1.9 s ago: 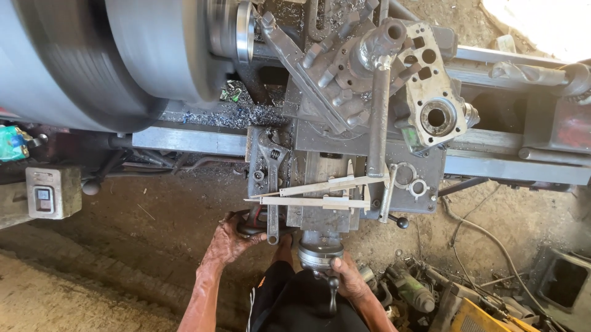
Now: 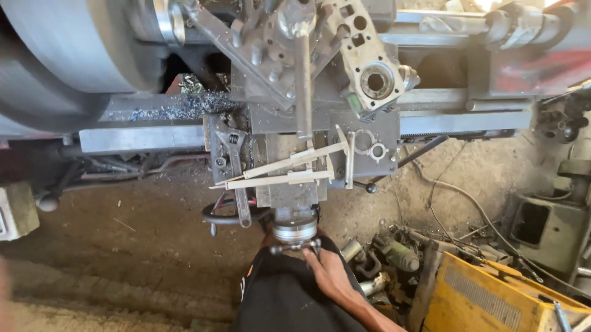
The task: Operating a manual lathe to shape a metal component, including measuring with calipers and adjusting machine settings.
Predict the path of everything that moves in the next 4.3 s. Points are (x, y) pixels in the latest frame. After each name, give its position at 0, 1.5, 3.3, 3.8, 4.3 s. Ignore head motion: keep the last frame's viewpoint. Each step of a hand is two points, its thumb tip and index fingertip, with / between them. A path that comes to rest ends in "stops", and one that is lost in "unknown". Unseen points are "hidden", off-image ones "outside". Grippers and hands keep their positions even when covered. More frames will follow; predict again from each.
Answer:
left hand: (60, 237)/(50, 223) (258, 189)/(265, 165) unknown
right hand: (307, 250)/(313, 267) (363, 125)/(433, 73) (530, 222)/(541, 227) outside outside

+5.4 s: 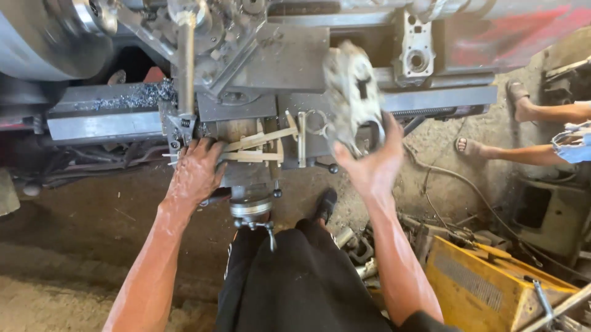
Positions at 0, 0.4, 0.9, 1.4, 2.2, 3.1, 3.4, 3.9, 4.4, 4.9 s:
aluminium cylinder block with large bore: (356, 100) (306, 59) (311, 53) stops
steel vernier caliper: (256, 140) (255, 141) (246, 147) (218, 178) (234, 168) (281, 68) stops
steel vernier caliper: (251, 157) (251, 157) (251, 157) (242, 152) (428, 58) (439, 29) stops
left hand: (226, 164)/(223, 147) (222, 159)/(222, 142) (220, 165)/(212, 150) (209, 212)/(197, 211) (245, 203)/(229, 188) (272, 92)/(261, 62) (274, 89)/(262, 63) (269, 87)/(260, 62) stops
right hand: (332, 147)/(382, 113) (274, 77)/(336, 47) (301, 140)/(309, 135) (274, 165)/(263, 144) (421, 85)/(434, 69) (377, 42)/(366, 35) (339, 32)/(332, 25) (335, 35)/(332, 28) (335, 37)/(332, 29) (342, 36)/(333, 31)

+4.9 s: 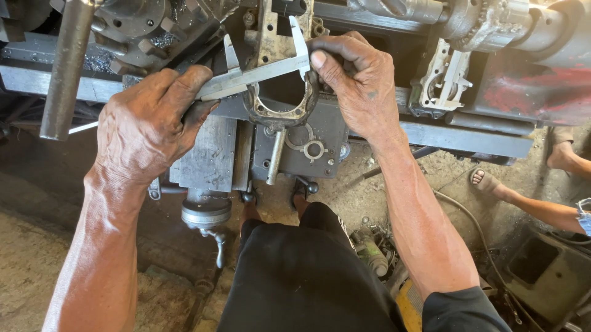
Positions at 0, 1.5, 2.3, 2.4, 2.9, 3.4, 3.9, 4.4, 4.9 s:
steel vernier caliper: (240, 80) (240, 86) (243, 83) (241, 84) (241, 85) (241, 84) outside outside outside
left hand: (214, 101)/(206, 72) (214, 109)/(202, 80) (204, 93)/(211, 77) (202, 94)/(208, 78) (214, 104)/(206, 78) (214, 108)/(205, 79) outside outside/(32, 26) outside/(36, 32)
right hand: (314, 61)/(308, 48) (321, 73)/(314, 55) (312, 69)/(310, 53) (311, 67)/(310, 56) (311, 69)/(310, 55) (318, 62)/(309, 51) (328, 62)/(327, 46) (373, 142)/(373, 125) (375, 142)/(378, 125)

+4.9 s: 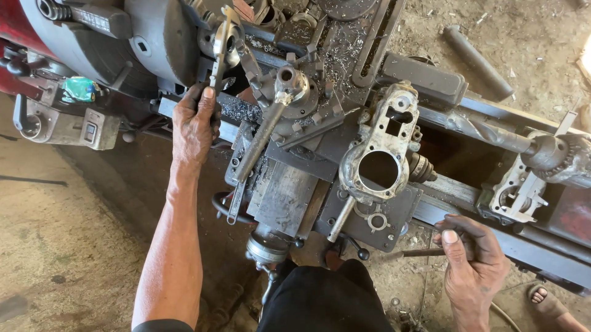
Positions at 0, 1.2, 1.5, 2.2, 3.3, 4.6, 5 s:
steel vernier caliper: (220, 60) (198, 57) (197, 56) (200, 62) (379, 217) (311, 234) (311, 234)
adjustable wrench: (239, 189) (239, 189) (239, 189) (239, 189) (239, 189) (217, 167) (174, 206)
left hand: (209, 90)/(220, 96) (192, 84)/(204, 83) (190, 82)/(204, 86) (196, 81)/(208, 91) (368, 228)/(363, 212) (213, 189)/(210, 182) (158, 232)/(165, 234)
right hand: (447, 235)/(452, 220) (444, 226)/(447, 214) (441, 227)/(446, 215) (440, 226)/(443, 214) (420, 256)/(424, 243) (240, 260)/(233, 278) (260, 270)/(258, 275)

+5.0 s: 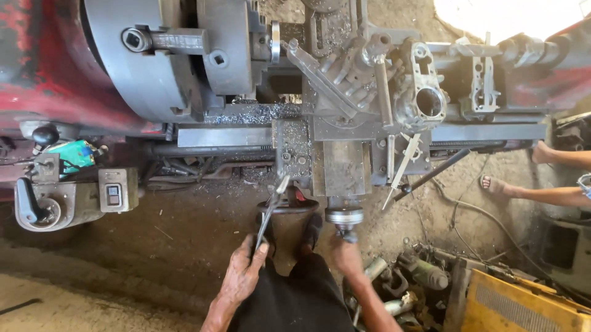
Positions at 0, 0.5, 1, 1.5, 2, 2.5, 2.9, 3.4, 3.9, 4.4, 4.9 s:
adjustable wrench: (271, 210) (246, 221) (243, 220) (230, 221) (236, 214) (238, 216) (242, 212) (253, 213) (257, 212) (269, 212) (277, 208)
left hand: (264, 243)/(264, 247) (238, 252)/(237, 256) (233, 252)/(230, 257) (225, 253)/(222, 264) (227, 248)/(220, 261) (227, 247)/(225, 260) (232, 247)/(227, 257) (241, 247)/(235, 260) (247, 243)/(241, 256) (256, 240)/(253, 250) (267, 233)/(267, 242)
right hand: (339, 245)/(338, 252) (339, 244)/(340, 248) (336, 244)/(338, 249) (344, 245)/(348, 254) (331, 246)/(328, 235) (346, 245)/(352, 248) (332, 245)/(333, 252) (337, 246)/(333, 249) (341, 249)/(341, 252) (330, 241)/(331, 255) (351, 250)/(349, 246)

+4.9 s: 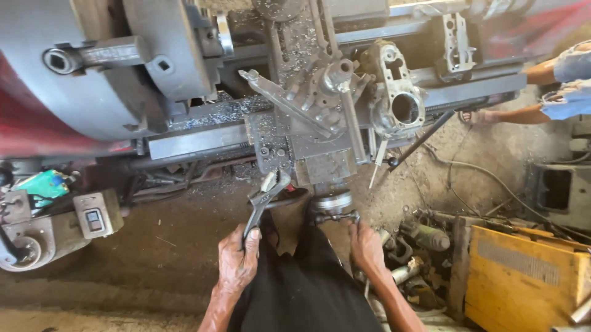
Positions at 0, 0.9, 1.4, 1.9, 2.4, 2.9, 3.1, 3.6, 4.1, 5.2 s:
adjustable wrench: (260, 203) (219, 168) (360, 121) (346, 183) (409, 95) (288, 152) (256, 145) (258, 134) (257, 117) (233, 184)
cross-slide crank handwheel with dial: (334, 207) (332, 205) (336, 207) (337, 224) (339, 214) (335, 202) stops
tool post locking lever: (352, 123) (352, 123) (352, 123) (352, 123) (352, 123) (352, 123) (352, 123) (292, 39) (289, 52) (378, 39)
square tool post with cutting tool: (323, 100) (323, 100) (323, 100) (323, 100) (323, 100) (323, 100) (323, 100) (323, 100) (322, 85) (324, 82)
left hand: (256, 229)/(258, 237) (272, 182)/(293, 184) (349, 159)/(347, 173) (375, 170)/(371, 163) (395, 135)/(392, 139) (293, 194)/(291, 192) (265, 188)/(271, 198) (263, 178)/(268, 184) (259, 155)/(261, 166) (237, 226)/(242, 237)
right hand: (347, 229)/(345, 226) (337, 228)/(341, 235) (336, 229)/(339, 233) (334, 228)/(340, 235) (335, 226)/(343, 235) (420, 200)/(419, 182) (467, 43)/(444, 51) outside (351, 13)/(323, 41) (365, 66)/(398, 43)

